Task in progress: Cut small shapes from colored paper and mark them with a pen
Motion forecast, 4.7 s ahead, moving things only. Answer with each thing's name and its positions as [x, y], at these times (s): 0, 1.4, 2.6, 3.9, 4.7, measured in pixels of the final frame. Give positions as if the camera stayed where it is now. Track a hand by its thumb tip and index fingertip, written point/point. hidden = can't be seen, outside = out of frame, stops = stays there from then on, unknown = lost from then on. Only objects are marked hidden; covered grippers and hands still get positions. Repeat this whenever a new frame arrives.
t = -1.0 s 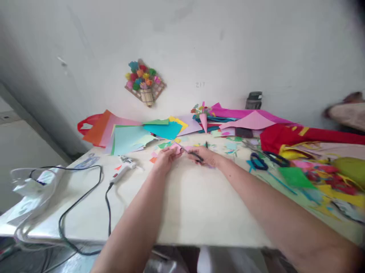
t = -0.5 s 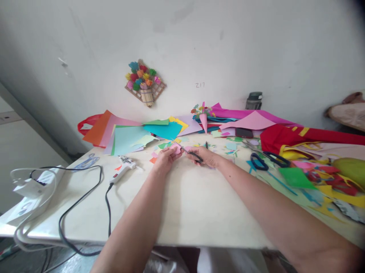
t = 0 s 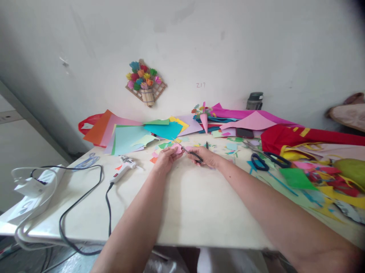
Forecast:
black-handled scissors: [190, 152] [189, 152] [190, 152] [194, 142] [194, 143]
small pink paper piece: [178, 149] [179, 151] [180, 152] [186, 153] [185, 150]
left hand: [177, 147]/[177, 148] [178, 147]/[176, 150] [179, 148]/[178, 149] [185, 153]/[183, 153] [183, 149]/[180, 151]
right hand: [185, 156]/[190, 158] [186, 157]/[190, 158] [186, 156]/[190, 158] [190, 151]/[191, 145] [188, 151]/[190, 145]

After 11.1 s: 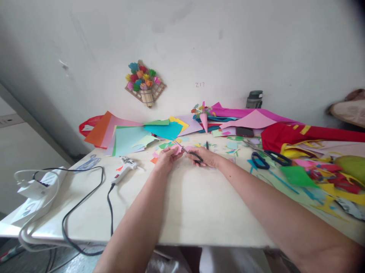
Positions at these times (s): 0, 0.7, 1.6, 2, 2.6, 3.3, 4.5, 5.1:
small pink paper piece: [177, 149] [178, 150] [179, 151] [179, 152] [180, 152] [180, 152] [187, 154] [184, 150]
left hand: [178, 147]/[177, 148] [179, 147]/[177, 149] [179, 147]/[178, 150] [179, 147]/[178, 150] [179, 148]/[178, 149] [180, 148]/[178, 150] [187, 154]/[184, 156] [183, 150]/[181, 151]
right hand: [185, 156]/[189, 158] [186, 156]/[190, 158] [186, 156]/[190, 158] [186, 156]/[190, 159] [186, 157]/[190, 158] [186, 156]/[188, 157] [189, 155]/[189, 148] [189, 154]/[188, 147]

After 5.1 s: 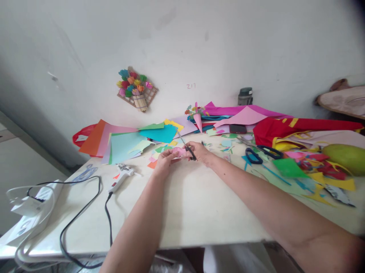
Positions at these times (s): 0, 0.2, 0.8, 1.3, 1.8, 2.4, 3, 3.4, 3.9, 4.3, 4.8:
small pink paper piece: [180, 152] [181, 153] [180, 153] [171, 149] stops
right hand: [184, 156]/[183, 149] [186, 151]/[187, 145] [184, 153]/[184, 146] [180, 155]/[184, 157] [180, 156]/[185, 159] stops

